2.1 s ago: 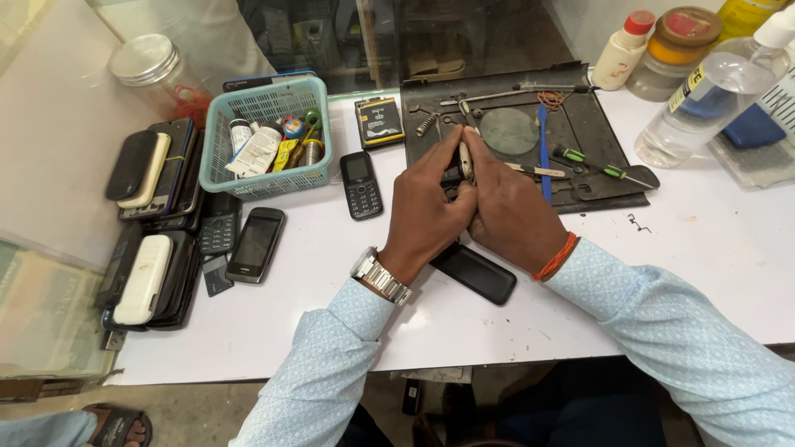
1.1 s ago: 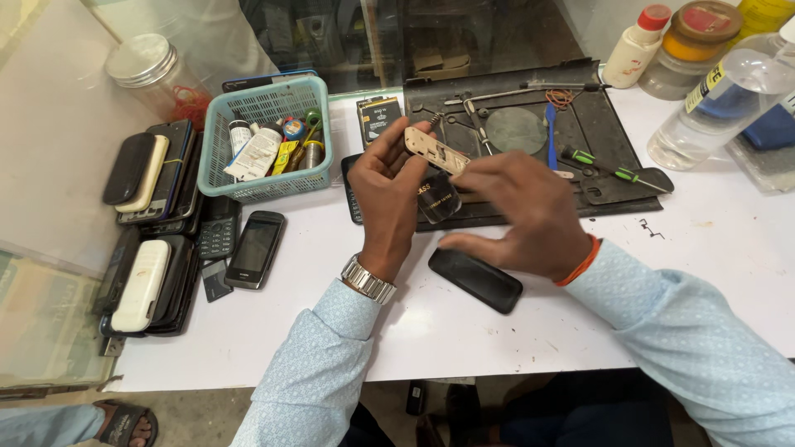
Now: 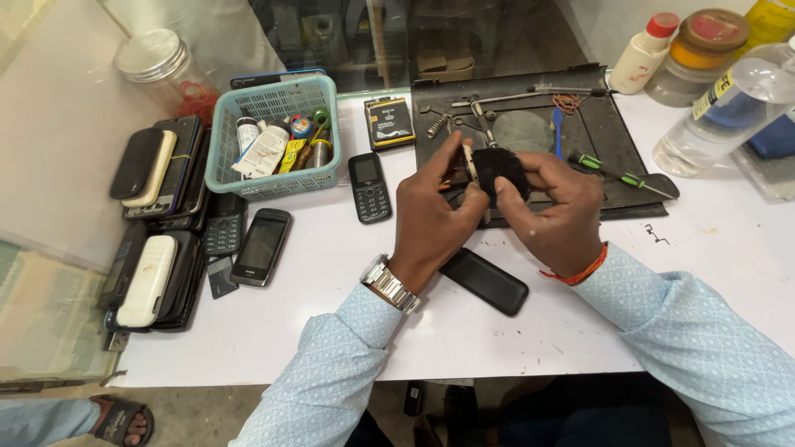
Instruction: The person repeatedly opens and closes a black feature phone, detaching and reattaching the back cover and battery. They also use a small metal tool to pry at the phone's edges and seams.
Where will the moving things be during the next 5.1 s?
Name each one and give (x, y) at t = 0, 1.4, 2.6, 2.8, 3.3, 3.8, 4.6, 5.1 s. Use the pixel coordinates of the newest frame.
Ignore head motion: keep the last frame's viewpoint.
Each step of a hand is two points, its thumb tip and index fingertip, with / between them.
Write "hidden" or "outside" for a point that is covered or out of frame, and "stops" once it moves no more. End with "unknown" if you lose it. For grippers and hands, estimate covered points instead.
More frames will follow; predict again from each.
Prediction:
black and beige feature phone: (471, 171) (453, 170) (475, 192) (472, 191) (466, 201) (458, 197) stops
thin black pry card: (499, 171) (483, 173) (503, 156) (503, 160) (501, 159) (497, 161) (498, 169) (494, 179)
left hand: (475, 187)/(457, 130) (469, 180)/(442, 131) (481, 180)/(473, 149) (502, 202)/(496, 180) (505, 205)/(488, 180) (506, 217)/(466, 176) (504, 215)/(459, 175) (499, 220)/(457, 182)
right hand: (502, 181)/(505, 160) (487, 183)/(484, 164) (499, 158)/(495, 152) (498, 162)/(500, 159) (489, 169)/(489, 162) (481, 169)/(483, 160) (485, 180)/(497, 172) (482, 192)/(487, 180)

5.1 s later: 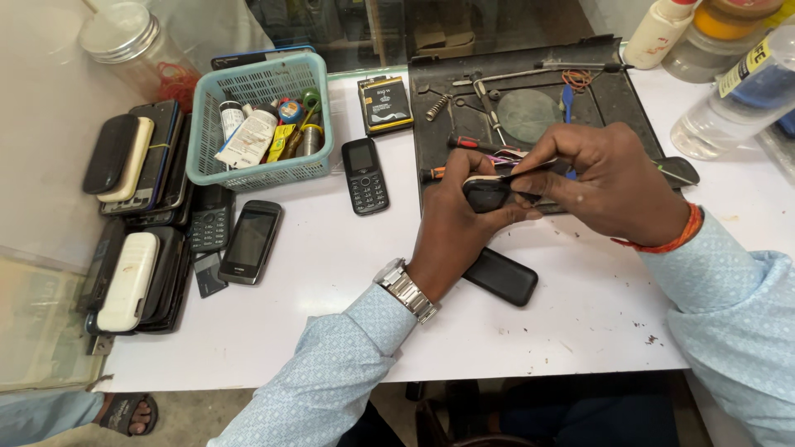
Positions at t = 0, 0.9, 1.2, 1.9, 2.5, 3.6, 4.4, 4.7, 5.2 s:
black and beige feature phone: (487, 196) (480, 188) (478, 188) (475, 187) (476, 192) (469, 188) (455, 203) stops
thin black pry card: (532, 173) (525, 163) (522, 163) (517, 165) (506, 175) (498, 174) (494, 161) stops
black phone back cover: (496, 273) (496, 273) (496, 273) (496, 273) (496, 273) (496, 273) (454, 290) (452, 283) (452, 283)
left hand: (535, 216)/(488, 175) (508, 190)/(475, 166) (504, 189)/(473, 166) (502, 187)/(470, 165) (502, 196)/(470, 167) (489, 195)/(459, 157) (448, 150)/(481, 166) (449, 155)/(485, 173) (446, 150)/(481, 164)
right hand: (518, 186)/(523, 173) (520, 176)/(522, 174) (516, 175)/(512, 171) (514, 177)/(509, 168) (518, 184)/(521, 168) (496, 192)/(491, 163) (493, 177)/(484, 167) (492, 181)/(491, 171) (483, 181)/(480, 166)

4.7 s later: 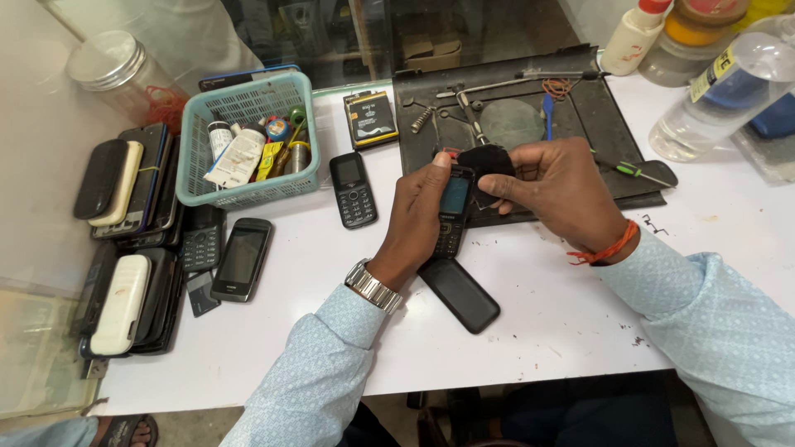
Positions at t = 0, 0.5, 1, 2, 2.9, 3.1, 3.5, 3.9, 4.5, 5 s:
black and beige feature phone: (452, 210) (451, 206) (450, 196) (467, 172) (466, 170) (461, 171) (449, 168) (467, 180) (455, 161) (448, 176)
thin black pry card: (486, 169) (481, 166) (474, 160) (484, 144) (482, 148) (474, 151) (463, 149) (464, 139) (491, 117) (485, 135)
left hand: (442, 158)/(478, 175) (438, 152)/(473, 166) (456, 156)/(445, 140) (474, 163)/(449, 122) (466, 156)/(464, 134) (461, 157)/(459, 132) (448, 155)/(451, 132) (457, 150)/(455, 136) (423, 130)/(471, 164) (421, 139)/(459, 192)
right hand: (485, 182)/(483, 172) (476, 182)/(472, 168) (486, 158)/(479, 166) (480, 164)/(472, 135) (477, 162)/(473, 136) (471, 164)/(467, 140) (457, 170)/(454, 131) (474, 162)/(465, 137) (504, 134)/(494, 140) (483, 164)/(478, 167)

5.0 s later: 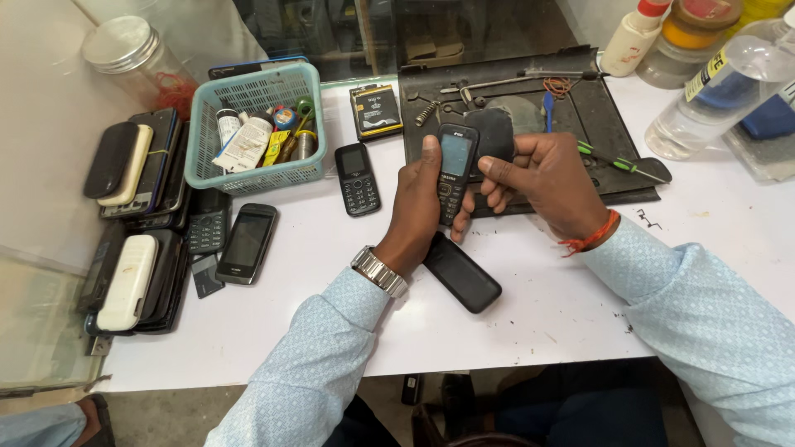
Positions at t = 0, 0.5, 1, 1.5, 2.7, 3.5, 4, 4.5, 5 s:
black and beige feature phone: (453, 174) (450, 171) (455, 157) (469, 160) (471, 217) (474, 217) (458, 204) (455, 195) (456, 195)
thin black pry card: (491, 135) (487, 133) (492, 118) (521, 133) (529, 207) (532, 203) (513, 197) (507, 183) (505, 184)
black phone back cover: (461, 272) (458, 269) (437, 251) stops
left hand: (428, 138)/(464, 191) (427, 135)/(459, 192) (432, 125)/(470, 174) (450, 167)/(480, 147) (500, 224)/(477, 194) (487, 212)/(473, 193) (476, 203)/(459, 188) (483, 202)/(457, 182) (478, 200)/(456, 180)
right hand: (488, 163)/(483, 166) (481, 160)/(480, 171) (491, 133)/(480, 156) (508, 143)/(505, 142) (510, 190)/(513, 176) (526, 203)/(531, 182) (508, 190)/(522, 176) (494, 163)/(504, 161) (489, 167)/(501, 161)

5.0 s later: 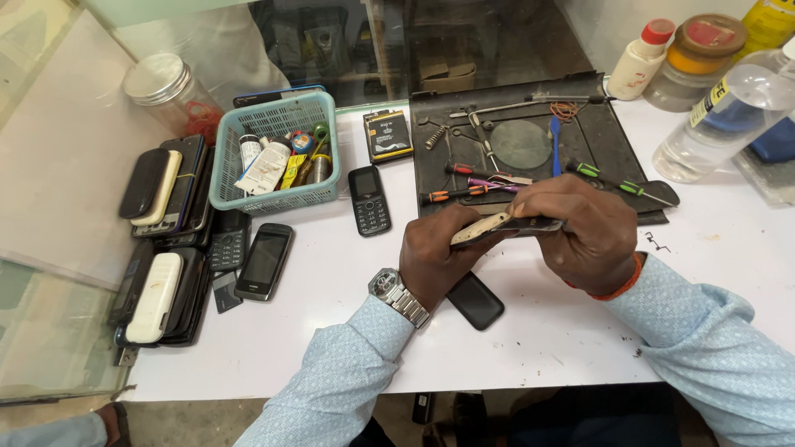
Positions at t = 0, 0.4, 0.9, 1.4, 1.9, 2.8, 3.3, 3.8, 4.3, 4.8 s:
black and beige feature phone: (481, 230) (484, 230) (486, 233) (485, 202) (478, 196) (480, 212) (478, 209) (479, 214) stops
thin black pry card: (532, 225) (531, 228) (535, 231) (534, 171) (513, 168) (476, 154) (471, 150) (484, 164) (481, 164) (489, 162)
left hand: (503, 234)/(481, 215) (500, 237)/(479, 221) (504, 242)/(483, 225) (516, 224)/(479, 187) (502, 203)/(476, 151) (475, 184)/(472, 156) (472, 178)/(468, 154) (483, 194)/(478, 155) (479, 193)/(478, 154) (484, 199)/(474, 149)
right hand: (515, 208)/(528, 203) (522, 211)/(531, 205) (525, 218)/(533, 208) (524, 174)/(530, 167) (514, 167)/(511, 162) (484, 201)/(471, 165) (484, 205)/(470, 167) (487, 213)/(473, 166) (482, 212)/(473, 170) (491, 193)/(476, 161)

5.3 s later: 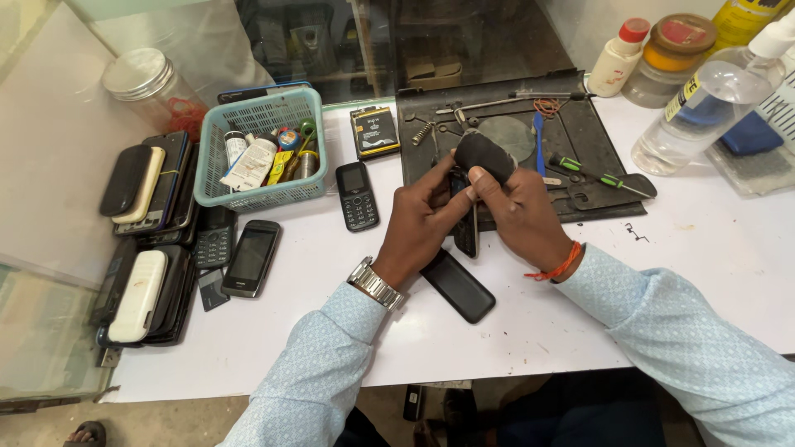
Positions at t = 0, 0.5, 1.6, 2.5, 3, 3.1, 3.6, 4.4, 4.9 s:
black and beige feature phone: (466, 214) (470, 206) (463, 195) (474, 204) (471, 203) (472, 203) (476, 204) (461, 196) (459, 208)
thin black pry card: (484, 158) (496, 155) (492, 159) (508, 170) (496, 177) (498, 177) (506, 186) (507, 173) (497, 180)
left hand: (475, 193)/(456, 148) (468, 182)/(467, 148) (470, 186)/(455, 141) (486, 197)/(466, 157) (481, 201)/(460, 160) (481, 200)/(459, 160) (491, 209)/(465, 159) (480, 198)/(461, 152) (495, 225)/(488, 209)
right hand: (475, 175)/(469, 197) (491, 161)/(477, 146) (498, 160)/(498, 144) (512, 170)/(516, 166) (502, 187)/(512, 180) (500, 187)/(507, 181) (497, 191)/(500, 183) (497, 180)/(498, 167) (491, 195)/(492, 188)

